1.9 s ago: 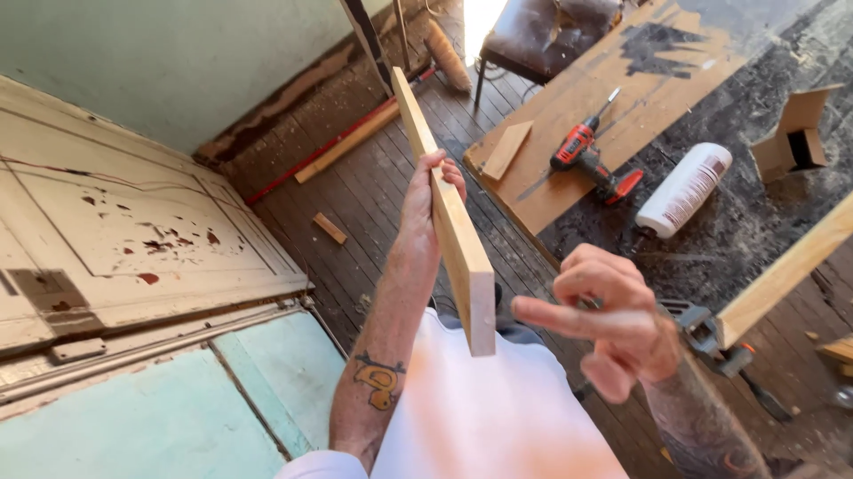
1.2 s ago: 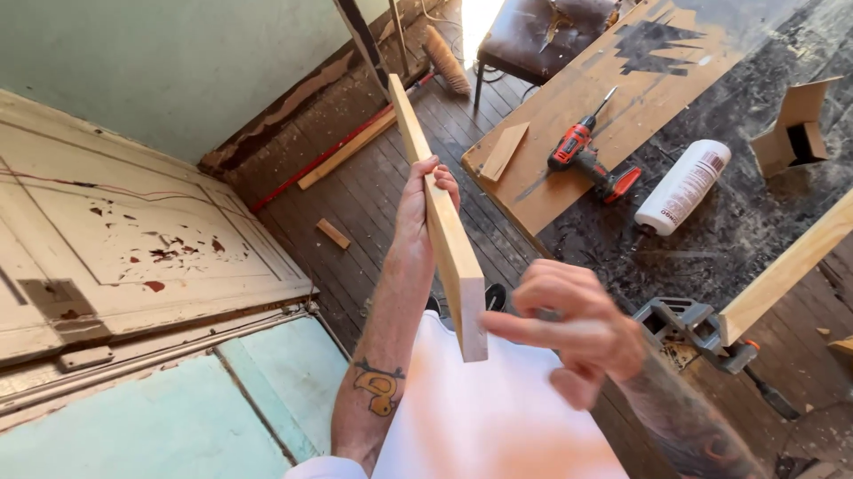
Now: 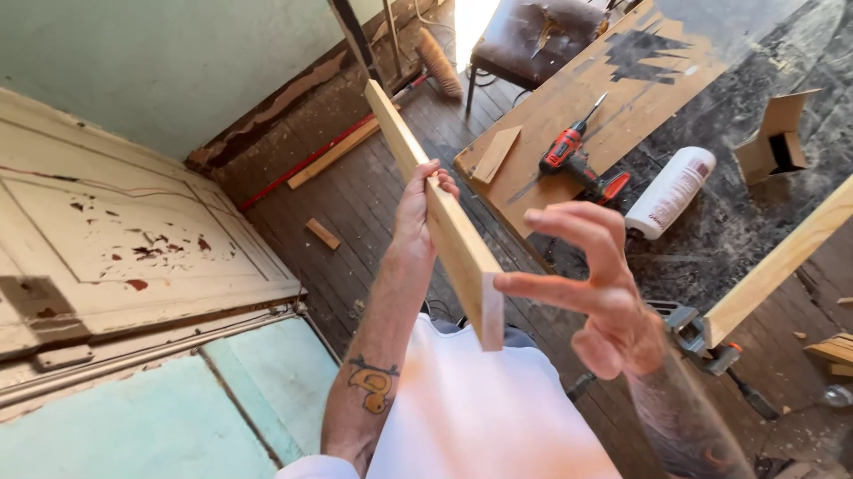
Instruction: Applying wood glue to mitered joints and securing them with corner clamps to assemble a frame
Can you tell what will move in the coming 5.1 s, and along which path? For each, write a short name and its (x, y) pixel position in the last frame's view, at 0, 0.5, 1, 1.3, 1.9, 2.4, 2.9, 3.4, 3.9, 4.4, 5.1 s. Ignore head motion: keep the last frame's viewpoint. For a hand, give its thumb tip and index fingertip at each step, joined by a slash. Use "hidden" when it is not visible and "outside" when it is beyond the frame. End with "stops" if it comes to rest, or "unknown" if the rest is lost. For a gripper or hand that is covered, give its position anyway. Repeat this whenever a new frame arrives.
mitered pine slat: (414, 162) (413, 165) (450, 152) (478, 151) (494, 197) (489, 202) (497, 200) (490, 196) (480, 203) (489, 206) (489, 206)
white glue bottle: (669, 193) (669, 193) (669, 193) (669, 193) (669, 193) (669, 193) (669, 193) (669, 193) (669, 193) (671, 187) outside
left hand: (438, 162)/(436, 169) (451, 165)/(448, 172) (522, 207)/(502, 215) (560, 217)/(531, 219) (581, 248)/(557, 252) (580, 251)/(549, 268) (586, 266)/(551, 272) (528, 245)/(561, 229) (521, 242)/(552, 236) (675, 225)/(637, 188) (707, 298)/(747, 314)
right hand: (587, 343)/(499, 284) (614, 318)/(559, 236) (554, 366)/(596, 327) (611, 430)/(657, 403) (713, 450)/(754, 416) (732, 438)/(772, 405) (719, 381)/(758, 361) (677, 351)/(724, 365) (571, 374)/(629, 389) (647, 357)/(682, 373) outside/(782, 472)

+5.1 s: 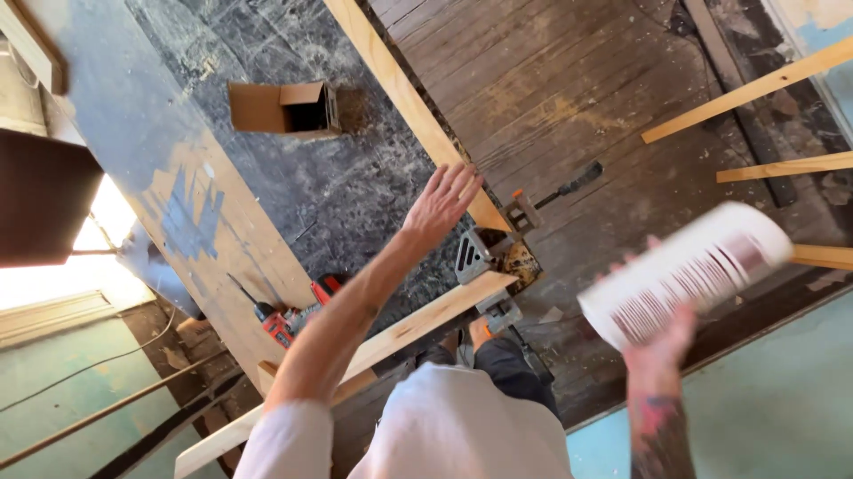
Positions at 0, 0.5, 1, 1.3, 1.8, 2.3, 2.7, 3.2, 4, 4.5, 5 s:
long mitered pine slat: (360, 33) (345, 16) (286, 26) (254, 26) (239, 42) (214, 33) (192, 17) (208, 16) (216, 17) (219, 18) (219, 32)
white glue bottle: (684, 277) (816, 364) outside outside outside hidden hidden hidden hidden hidden outside
left hand: (460, 207)/(481, 181) (470, 195)/(488, 196) (496, 342)/(465, 266) (496, 353)/(454, 266) (491, 360)/(443, 266) (488, 364)/(427, 268) (486, 364)/(434, 275) (486, 356)/(437, 267) (488, 356)/(440, 264) (490, 358)/(439, 269) (488, 362)/(449, 272)
right hand: (693, 300)/(651, 241) outside/(763, 298) outside unknown

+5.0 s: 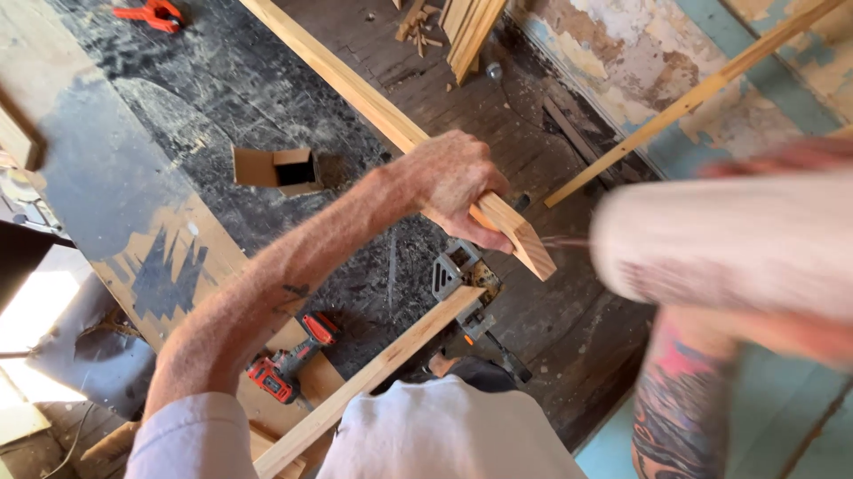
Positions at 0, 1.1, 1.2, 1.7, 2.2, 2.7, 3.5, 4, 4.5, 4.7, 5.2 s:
long mitered pine slat: (327, 65) (342, 82) (342, 83) (344, 84) (345, 81) (349, 82) (351, 83) (347, 80) (355, 83) (355, 81) (354, 68)
white glue bottle: (746, 243) (689, 161) (680, 159) (672, 147) (693, 167) (713, 183) (720, 192) (679, 135) (716, 209) (726, 213) (751, 126)
left hand: (510, 250)/(472, 204) (515, 248)/(470, 202) (516, 247)/(470, 201) (515, 246)/(471, 199) (514, 243)/(470, 196) (515, 240)/(473, 197) (512, 238)/(469, 192) stops
right hand: outside/(832, 196) (790, 195)/(782, 80) (787, 185)/(790, 73) (772, 168)/(797, 86) (792, 200)/(792, 85) (820, 223)/(825, 108) (828, 235)/(835, 117) (777, 163)/(805, 77) (844, 264)/(807, 136) (836, 288)/(827, 141) (817, 162)/(811, 98)

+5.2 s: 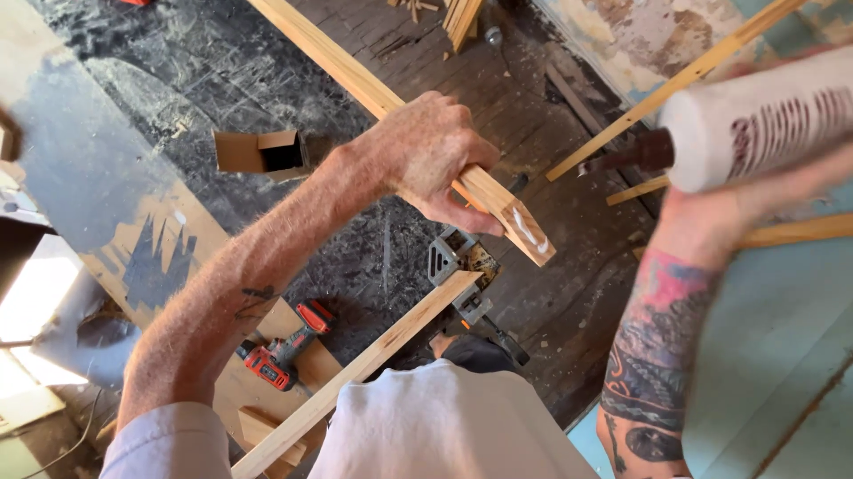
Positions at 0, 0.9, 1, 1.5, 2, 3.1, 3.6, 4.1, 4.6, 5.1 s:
long mitered pine slat: (324, 51) (343, 11) (345, 17) outside (321, 16) (309, 56) (296, 55) (293, 54) (285, 45) (282, 36)
white glue bottle: (773, 117) (366, 244) (373, 245) (362, 238) (358, 230) stops
left hand: (504, 232)/(454, 180) (501, 216)/(467, 170) (503, 209)/(472, 170) (497, 200)/(467, 161) (482, 229)/(451, 174) (436, 120)/(410, 153) (430, 123)/(404, 156) (426, 131)/(407, 164) (434, 127)/(409, 159) (434, 115)/(407, 149)
right hand: (845, 153)/(842, 75) (382, 231)/(391, 207) (387, 245)/(398, 220) (354, 263)/(376, 217) (407, 235)/(407, 228) (592, 294)/(499, 263) (578, 254)/(472, 204) (578, 229)/(474, 187) (568, 223)/(462, 186) (605, 236)/(493, 229)

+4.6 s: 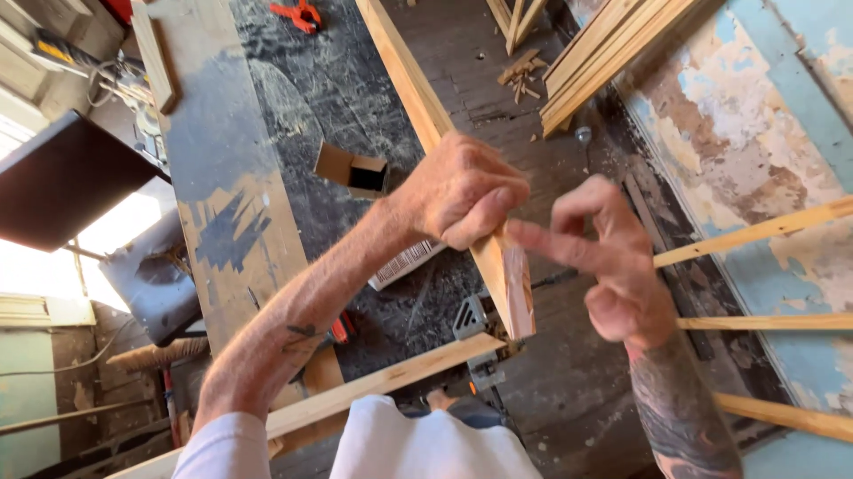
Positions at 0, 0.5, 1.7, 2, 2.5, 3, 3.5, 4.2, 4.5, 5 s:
long mitered pine slat: (422, 106) (426, 100) (429, 99) (424, 101) (424, 100) (430, 92) (438, 100) (434, 92) (439, 90) (449, 93)
left hand: (512, 197)/(481, 215) (515, 189)/(483, 207) (516, 184)/(482, 202) (512, 190)/(480, 211) (513, 182)/(479, 200) (514, 180)/(478, 200) (519, 179)/(482, 197) (520, 187)/(489, 209) (523, 189)/(490, 208) (526, 179)/(491, 199)
right hand: (598, 308)/(519, 250) (626, 330)/(532, 294) (676, 346)/(544, 278) (671, 414)/(525, 338) (646, 326)/(524, 260) (698, 409)/(551, 351) (617, 322)/(521, 258) (630, 307)/(540, 260) (660, 289)/(544, 228) (717, 375)/(565, 300)

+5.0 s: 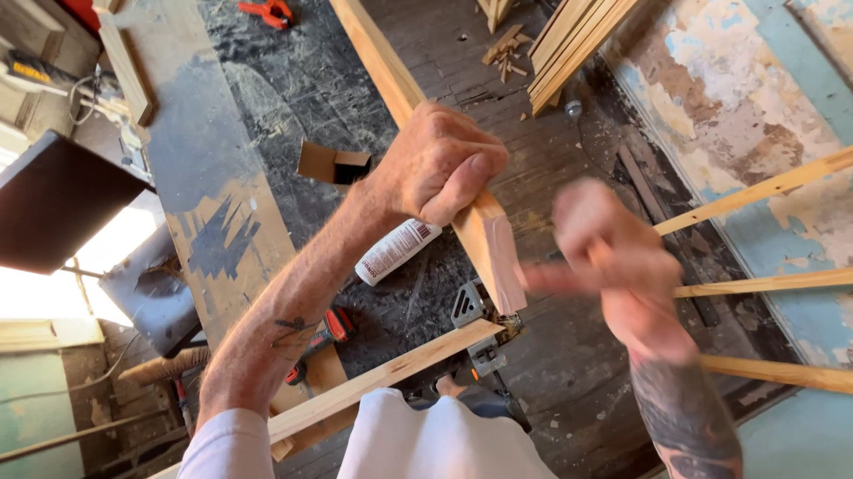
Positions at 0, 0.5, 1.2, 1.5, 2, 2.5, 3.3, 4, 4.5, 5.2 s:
mitered pine slat: (320, 406) (320, 406) (320, 406) (329, 399) (342, 391) (361, 394) (320, 412) (319, 407) stops
long mitered pine slat: (393, 80) (429, 108) (446, 178) (431, 174) (433, 188) (441, 210) stops
left hand: (488, 162)/(459, 186) (501, 189)/(479, 210) (498, 317)/(497, 301) (451, 373)/(442, 329) (445, 369)/(445, 338) (436, 384)/(442, 347) (400, 400)/(400, 374) (396, 386)/(390, 361) (397, 386)/(395, 366) (381, 380)/(393, 360)
right hand: (686, 351)/(535, 284) (624, 292)/(620, 240) (477, 259)/(514, 208) (471, 271)/(496, 219) (452, 259)/(476, 215) (572, 330)/(529, 311) (521, 368)/(456, 369) (546, 361)/(487, 357) (540, 362)/(471, 376) (513, 330)/(455, 354)

